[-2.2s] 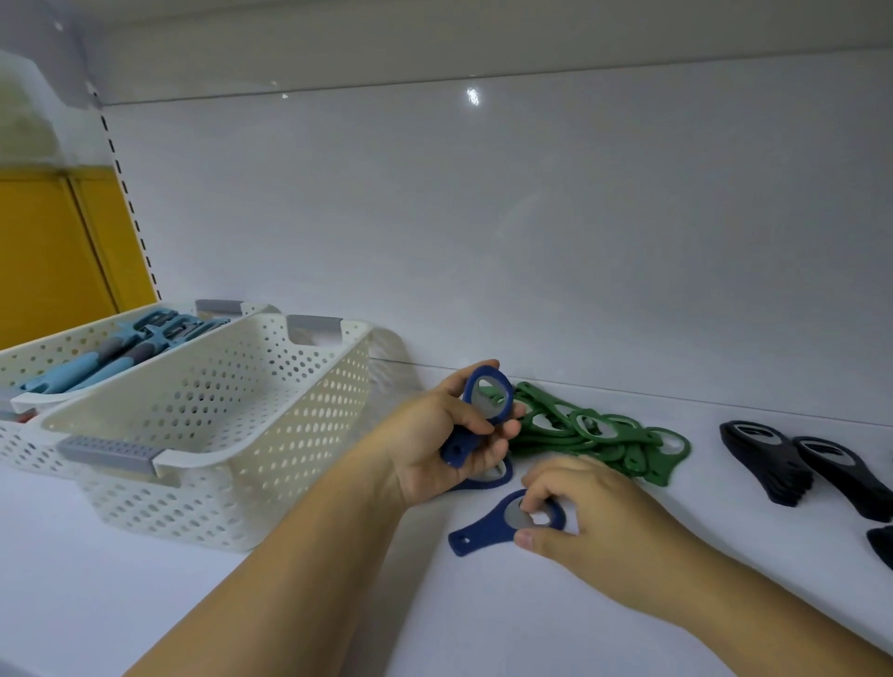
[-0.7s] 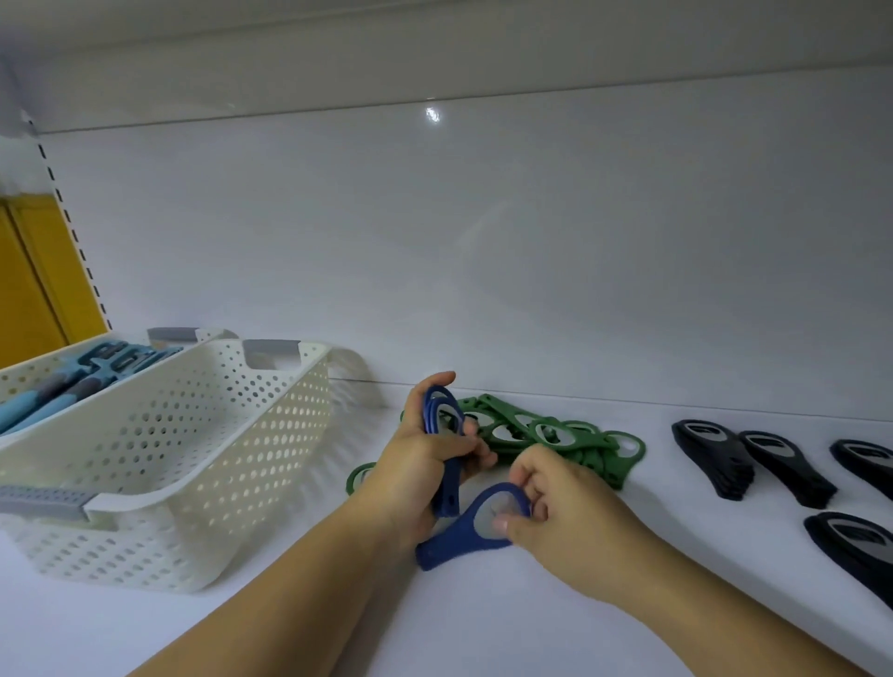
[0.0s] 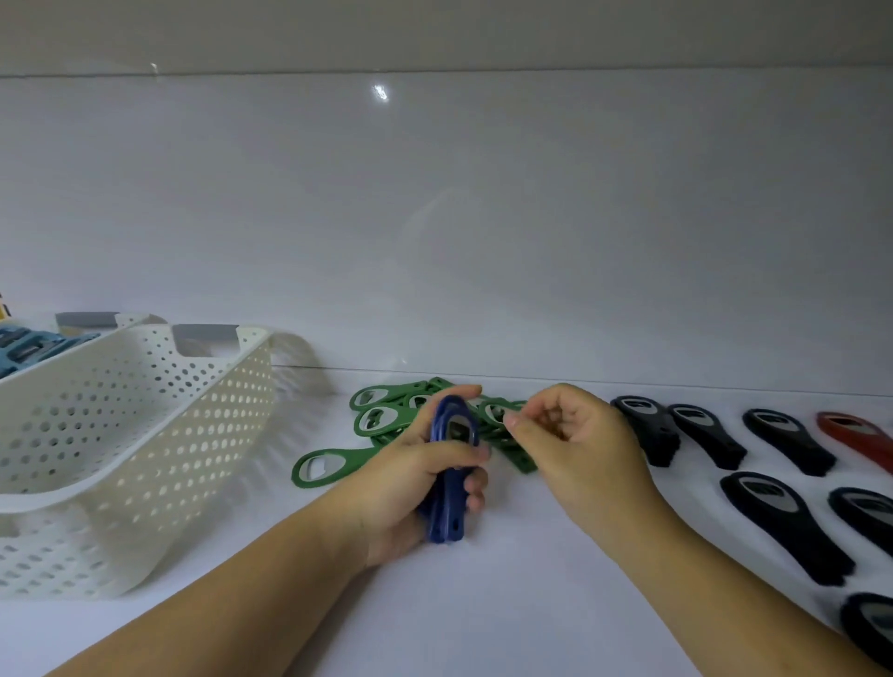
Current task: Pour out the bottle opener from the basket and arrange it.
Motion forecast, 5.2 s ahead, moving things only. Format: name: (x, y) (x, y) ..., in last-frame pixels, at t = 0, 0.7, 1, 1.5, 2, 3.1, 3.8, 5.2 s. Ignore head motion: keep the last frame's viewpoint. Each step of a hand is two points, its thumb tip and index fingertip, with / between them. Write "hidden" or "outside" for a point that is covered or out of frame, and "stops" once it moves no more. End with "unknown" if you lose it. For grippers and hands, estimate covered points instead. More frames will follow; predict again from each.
stack of blue bottle openers: (451, 468) (491, 464) (514, 479) (509, 478) (512, 493) (496, 508) (708, 537) (685, 502)
left hand: (493, 459)/(497, 397) (545, 460)/(526, 407) (537, 501)/(561, 412) (544, 504)/(545, 399) (564, 526)/(543, 394) (527, 488)/(524, 420) (563, 522)/(567, 526) (419, 384)/(443, 373)
right hand: (501, 415)/(513, 429) (472, 512)/(466, 501) (481, 520)/(477, 495) (484, 521)/(492, 520) (491, 531)/(502, 534) (485, 554)/(487, 557) (705, 574)/(753, 556) (490, 401)/(493, 414)

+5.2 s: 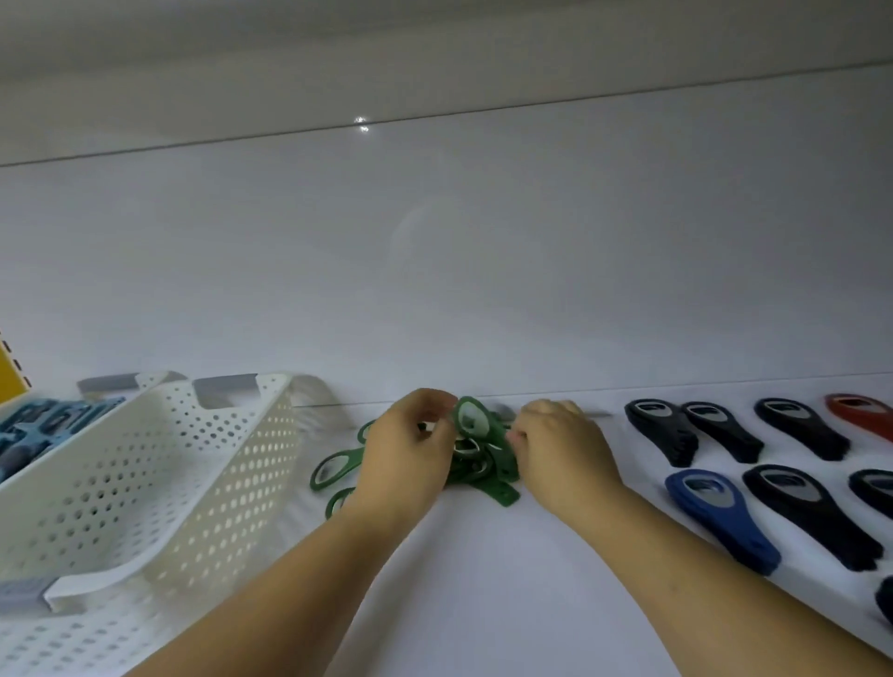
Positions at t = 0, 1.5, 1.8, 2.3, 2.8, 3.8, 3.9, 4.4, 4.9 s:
stack of green bottle openers: (483, 430) (450, 498) (436, 478) (421, 476) (424, 482) (426, 484) (428, 487) (418, 479) (442, 455)
green bottle opener: hidden hidden hidden hidden hidden (546, 431) (512, 418) hidden hidden
left hand: (441, 415)/(463, 402) (492, 450)/(509, 476) (466, 476)/(486, 422) (430, 413)/(442, 411) (413, 409)/(441, 410) (434, 422)/(445, 424) (427, 416)/(441, 425) (421, 401)/(430, 409) (470, 431)/(478, 436)
right hand: (509, 422)/(513, 433) (484, 436)/(472, 432) (510, 428)/(509, 429) (528, 440)/(528, 440) (476, 452)/(473, 450) (571, 435)/(575, 453) (537, 429)/(534, 432) (440, 481)/(469, 500) (437, 550)/(445, 538)

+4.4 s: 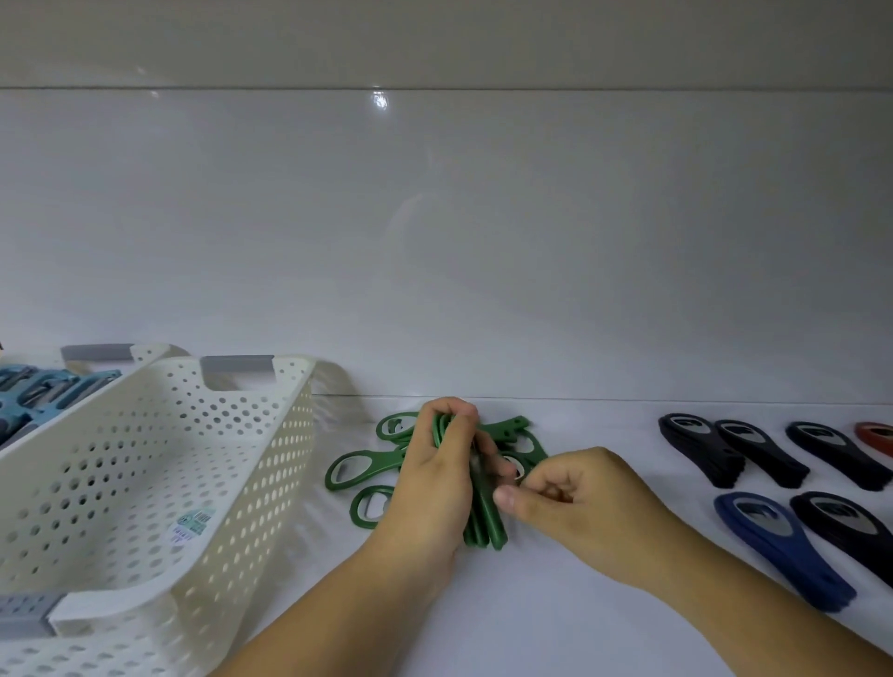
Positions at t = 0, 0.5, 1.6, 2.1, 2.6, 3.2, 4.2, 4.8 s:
stack of green bottle openers: (474, 489) (514, 467) outside outside outside outside (885, 658) (885, 658)
stack of green bottle openers: hidden hidden hidden hidden hidden hidden (556, 477) (552, 452)
left hand: (473, 401)/(483, 411) (550, 441)/(546, 445) outside/(847, 642) outside/(810, 608) outside/(806, 603) outside/(740, 650) (519, 472)/(548, 479) (494, 445)/(507, 455)
right hand: (492, 491)/(518, 513) (497, 571)/(496, 554) outside outside outside outside (558, 476)/(569, 481) (570, 463)/(587, 468)

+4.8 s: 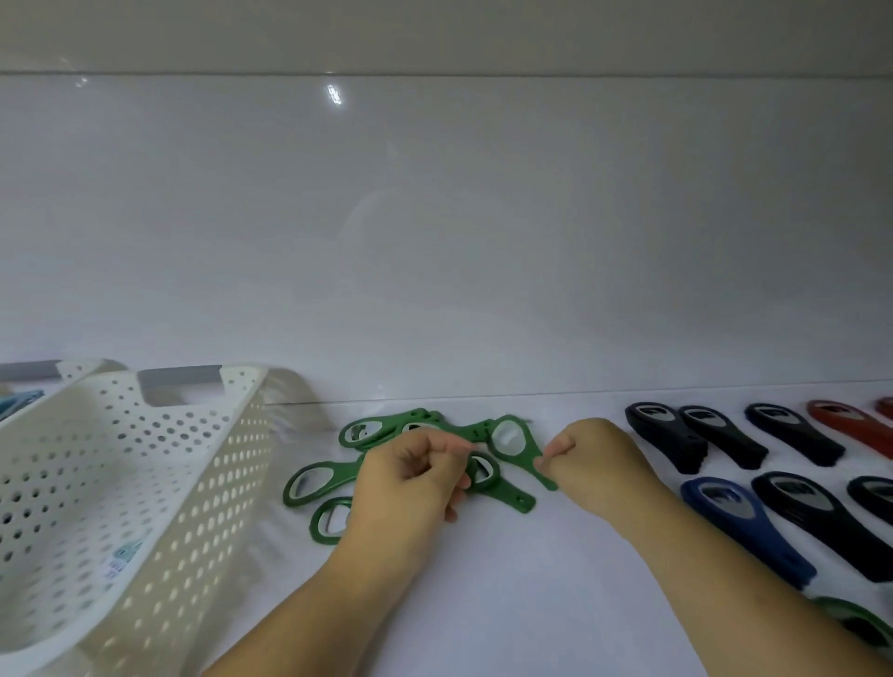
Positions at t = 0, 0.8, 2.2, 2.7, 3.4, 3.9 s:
stack of green bottle openers: (522, 449) (408, 469) (415, 484) (364, 461) (418, 499) (398, 478)
left hand: (460, 447)/(473, 457) (409, 429)/(433, 413) (424, 435)/(444, 433) (367, 422)/(370, 399) (441, 437)/(462, 421) (421, 411)/(438, 425)
right hand: (539, 460)/(557, 463) (492, 469)/(480, 445) (462, 489)/(449, 431) (509, 430)/(500, 437) (483, 441)/(455, 439) (476, 473)/(470, 477)

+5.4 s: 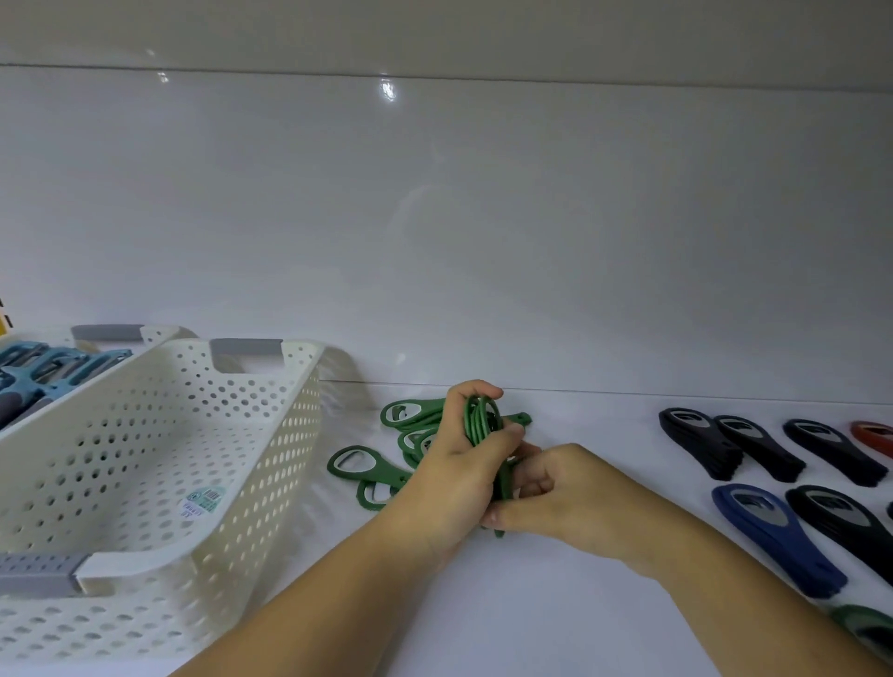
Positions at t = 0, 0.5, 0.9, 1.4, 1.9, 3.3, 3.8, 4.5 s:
stack of green bottle openers: (491, 454) (525, 475) (518, 488) (522, 458) (629, 435) (636, 440) stops
stack of green bottle openers: hidden hidden hidden hidden hidden (474, 404) (352, 377) (381, 425)
left hand: (519, 428)/(512, 397) (551, 496)/(564, 415) (555, 471)/(546, 423) (534, 429)/(510, 396) (551, 494)/(567, 514) (476, 407)/(478, 404) (362, 386)/(357, 334) (337, 363)/(373, 368)
right hand: (472, 519)/(486, 519) (500, 531)/(522, 517) (491, 535)/(522, 532) (513, 493)/(560, 503) (632, 464)/(659, 452) (500, 414)/(487, 427) (422, 501)/(393, 450) (511, 407)/(508, 411)

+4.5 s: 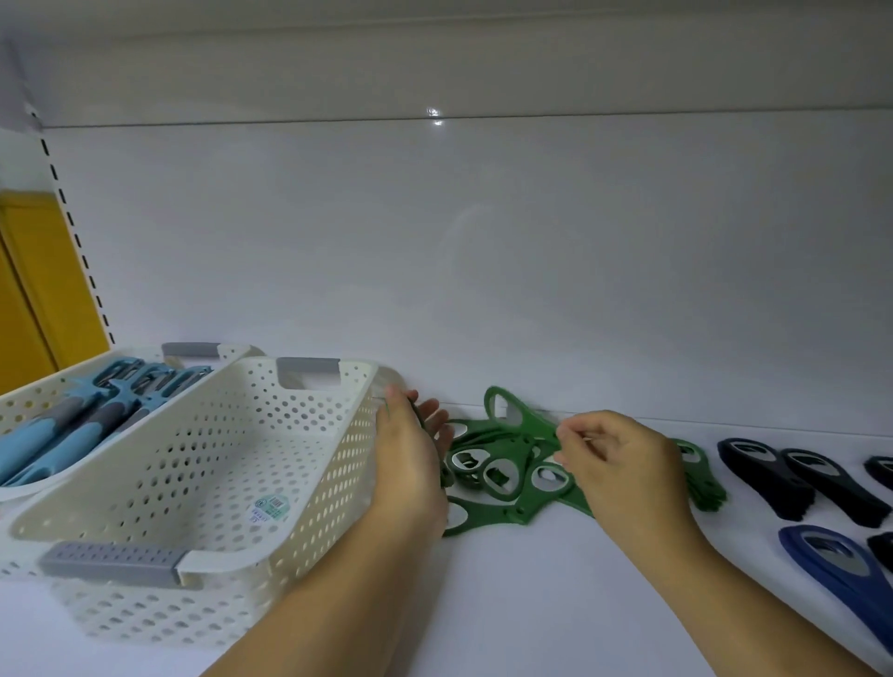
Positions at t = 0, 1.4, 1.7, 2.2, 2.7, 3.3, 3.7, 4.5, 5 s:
stack of green bottle openers: (430, 444) (460, 469) (450, 461) (452, 461) (449, 447) (476, 457) (506, 466) (566, 499) (538, 484)
green bottle opener: hidden (547, 475) (524, 427) hidden hidden hidden hidden hidden hidden
left hand: (390, 384)/(424, 389) (460, 411)/(483, 422) (430, 403)/(459, 410) (455, 410)/(484, 417) (441, 389)/(459, 407) (470, 386)/(473, 383) (520, 406)/(526, 410) (600, 529)/(605, 436) (557, 456)/(559, 413)
right hand: (559, 432)/(556, 436) (542, 489)/(548, 479) (566, 440)/(541, 430) (506, 483)/(498, 465) (516, 466)/(513, 483) (481, 495)/(497, 495) (503, 521)/(525, 523) (522, 558)/(520, 528) (522, 522)/(561, 536)

